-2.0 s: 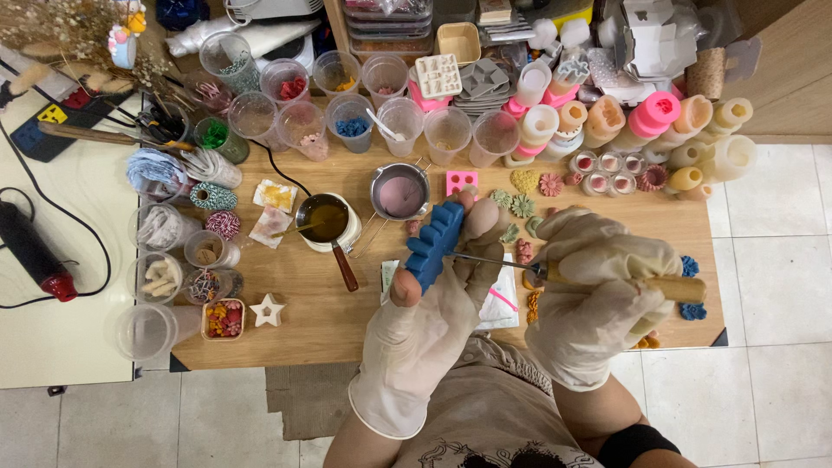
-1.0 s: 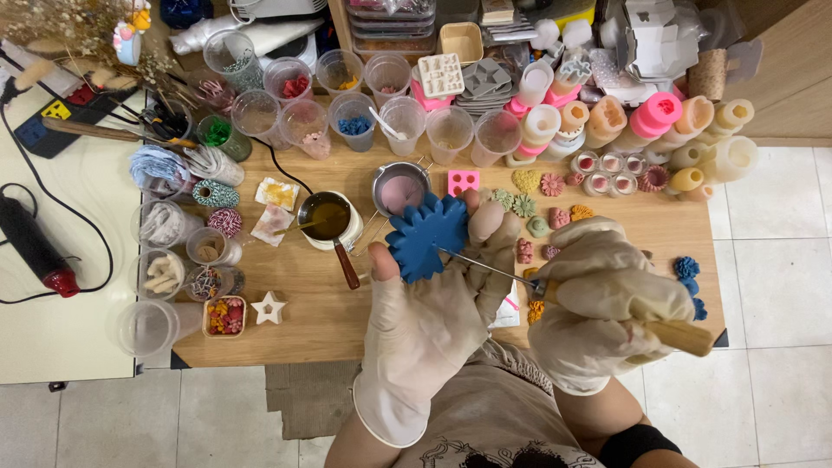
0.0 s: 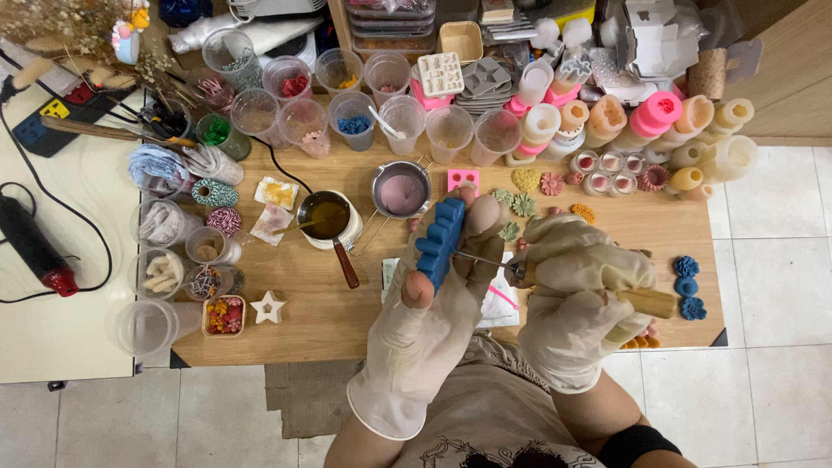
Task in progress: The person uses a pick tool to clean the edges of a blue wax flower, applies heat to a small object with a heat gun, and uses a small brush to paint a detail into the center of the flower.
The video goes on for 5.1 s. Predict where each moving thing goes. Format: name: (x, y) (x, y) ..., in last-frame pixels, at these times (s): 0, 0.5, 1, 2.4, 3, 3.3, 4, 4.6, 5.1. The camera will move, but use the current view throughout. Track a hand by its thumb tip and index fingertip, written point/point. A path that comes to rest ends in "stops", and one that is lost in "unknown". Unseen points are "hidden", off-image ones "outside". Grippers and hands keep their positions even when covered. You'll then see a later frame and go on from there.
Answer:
blue wax flower: (439, 242) (430, 243) (416, 230) (283, 87) (356, 130) (342, 123) (346, 139) (355, 146) (366, 154)
wooden-handled pick tool: (539, 274) (566, 268) (597, 298) (568, 232) (526, 229) (539, 246) (448, 266) (442, 269) (420, 245)
left hand: (408, 291)/(459, 200) (386, 282)/(454, 207) (350, 221)/(468, 205) (246, 85)/(320, 69) (364, 145)/(363, 85) (383, 162)/(327, 74) (380, 163)/(329, 85) (383, 166)/(337, 86) (387, 168)/(352, 107)
right hand: (601, 295)/(535, 274) (636, 281)/(564, 263) (688, 336)/(618, 299) (638, 231)/(590, 240) (572, 213)/(531, 218) (582, 230)/(542, 233) (493, 314)/(491, 291) (443, 312)/(456, 284) (438, 290)/(432, 272)

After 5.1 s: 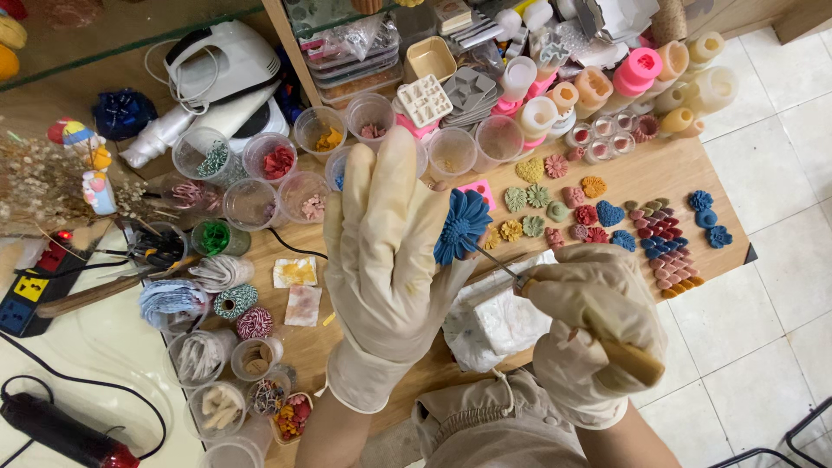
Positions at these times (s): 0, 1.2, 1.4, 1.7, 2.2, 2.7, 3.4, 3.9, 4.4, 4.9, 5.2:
blue wax flower: (462, 226) (446, 227) (445, 234) (438, 243) (457, 257) (496, 278) (492, 264) (489, 240) (482, 235) (499, 234) (512, 243)
wooden-handled pick tool: (536, 291) (591, 314) (617, 323) (586, 342) (556, 347) (552, 318) (638, 292) (636, 319) (570, 310) (565, 300) (562, 299)
left hand: (474, 227)/(445, 190) (475, 236)/(421, 178) (493, 273)/(444, 203) (384, 255)/(481, 230) (403, 277)/(500, 232) (470, 335)/(517, 235) (556, 318)/(491, 218) (530, 261)/(465, 191) (529, 255)/(452, 193) (481, 237)/(480, 189) (490, 223)/(473, 185)
right hand: (588, 334)/(557, 313) (654, 378)/(637, 374) (698, 387)/(671, 359) (662, 401)/(639, 357) (549, 346)/(554, 363) (661, 367)/(588, 335) (742, 313)/(651, 308) (755, 376)/(666, 321) (617, 344)/(605, 327) (580, 300)/(551, 286) (557, 285)/(549, 278)

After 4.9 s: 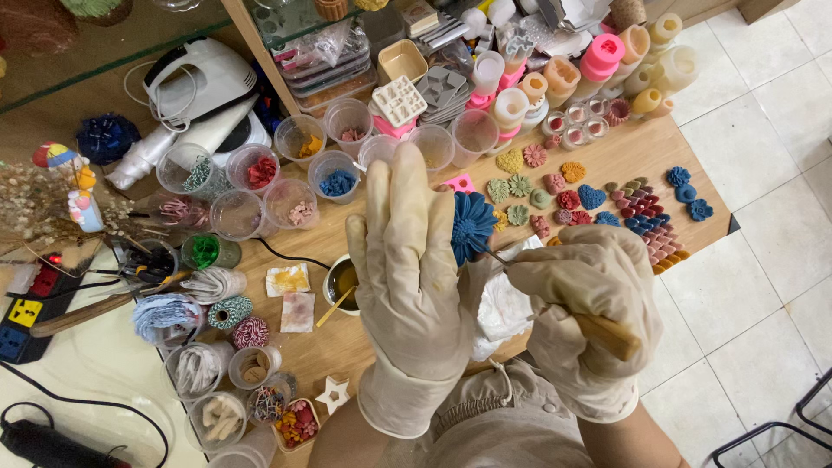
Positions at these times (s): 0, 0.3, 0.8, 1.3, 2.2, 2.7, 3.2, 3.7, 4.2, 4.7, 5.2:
blue wax flower: (471, 226) (482, 233) (481, 238) (468, 238) (492, 264) (498, 275) (497, 266) (550, 237) (610, 253) (588, 251) (605, 244)
wooden-handled pick tool: (536, 283) (533, 282) (543, 278) (630, 327) (607, 303) (611, 300) (677, 305) outside outside outside outside
left hand: (454, 231)/(447, 184) (461, 217)/(439, 181) (462, 221)/(443, 172) (493, 257)/(442, 191) (526, 293)/(480, 199) (528, 308)/(476, 224) (529, 300)/(482, 208) (561, 270)/(535, 197) (609, 269)/(612, 232) (591, 266)/(588, 232) (553, 184)/(607, 137)
right hand: (549, 281)/(524, 272) (526, 269)/(520, 265) (519, 258)/(519, 257) (690, 378)/(625, 334) (695, 344)/(614, 316) (700, 343)/(623, 315) (799, 356)/(689, 321) outside outside outside outside

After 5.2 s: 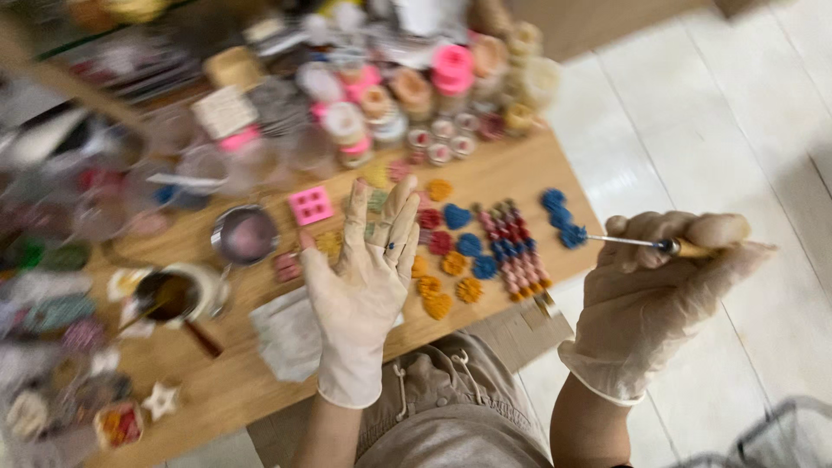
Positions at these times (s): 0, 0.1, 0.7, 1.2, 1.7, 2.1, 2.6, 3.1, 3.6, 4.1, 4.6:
wooden-handled pick tool: (676, 248) (583, 217) (200, 232) (211, 199) (205, 212) (205, 203) (204, 227) (201, 220) (201, 222) (210, 215) (221, 218)
left hand: (295, 230)/(365, 181) (202, 255)/(272, 180) (9, 291)/(60, 243) (119, 233)/(152, 213) (130, 232)/(159, 212) (109, 242)/(141, 207) (82, 247)/(106, 204) (84, 246)/(103, 209) (66, 246)/(78, 214) (74, 244)/(92, 212) (87, 239)/(114, 187)
right hand: (766, 274)/(683, 269) (665, 223)/(595, 235) (202, 214)/(216, 214) (211, 204)/(210, 194) (208, 216)/(197, 207) (207, 206)/(210, 196) (208, 231)/(206, 221) (203, 224)/(206, 214) (202, 224)/(207, 216) (212, 216)/(215, 209) (225, 217)/(229, 211)

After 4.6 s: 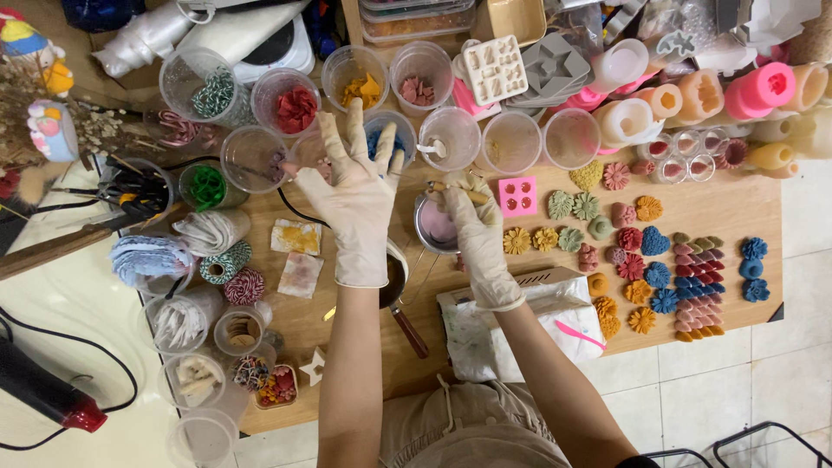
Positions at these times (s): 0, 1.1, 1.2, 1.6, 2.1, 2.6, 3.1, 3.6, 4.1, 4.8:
wooden-handled pick tool: (442, 187) (441, 188) (448, 186) (456, 181) (468, 185) (474, 187) (475, 188) (479, 191) (460, 194) (425, 175)
left hand: (281, 169)/(324, 109) (273, 168)/(306, 113) (271, 174)/(302, 118) (369, 191)/(382, 190) (397, 160)/(414, 161) (387, 163)/(415, 163) (398, 155)/(414, 155) (380, 158)/(407, 159) (369, 185)/(372, 174) (388, 193)/(388, 182)
right hand: (454, 191)/(451, 180) (445, 189)/(437, 184) (452, 187)/(446, 182) (459, 191)/(460, 178) (471, 195)/(471, 179) (480, 195)/(481, 180) (482, 197)/(485, 181) (484, 200)/(483, 184) (467, 204)/(466, 189) (432, 186)/(435, 166)

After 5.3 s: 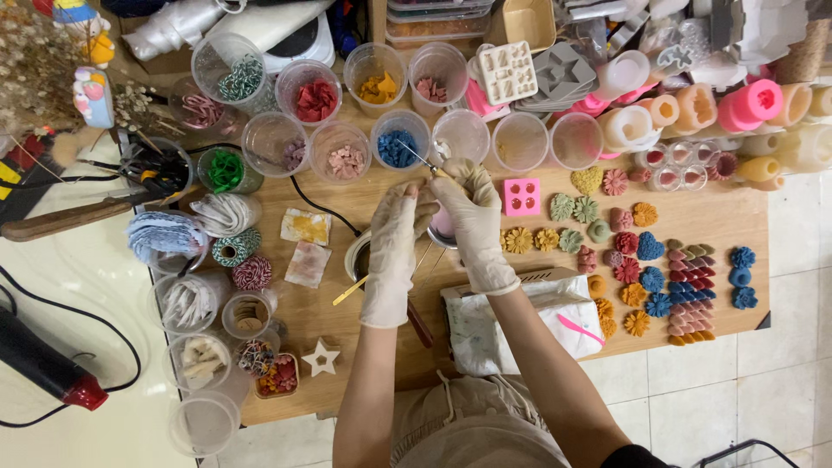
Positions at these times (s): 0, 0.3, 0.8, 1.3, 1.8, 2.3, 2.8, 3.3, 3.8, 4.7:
wooden-handled pick tool: (438, 172) (462, 182) (520, 349) outside outside outside outside outside outside (164, 445)
black and red heat gun: (42, 360) (42, 360) (42, 360) (42, 360) (42, 360) (42, 360) (36, 292) outside (49, 337) outside
left hand: (412, 187)/(420, 184) (491, 310)/(464, 291) (536, 440)/(518, 427) outside outside outside (22, 273)/outside outside (42, 293)/outside outside
right hand: (439, 182)/(450, 168) (466, 192)/(445, 182) (550, 354)/(484, 360) outside outside outside outside outside outside outside/(251, 446)

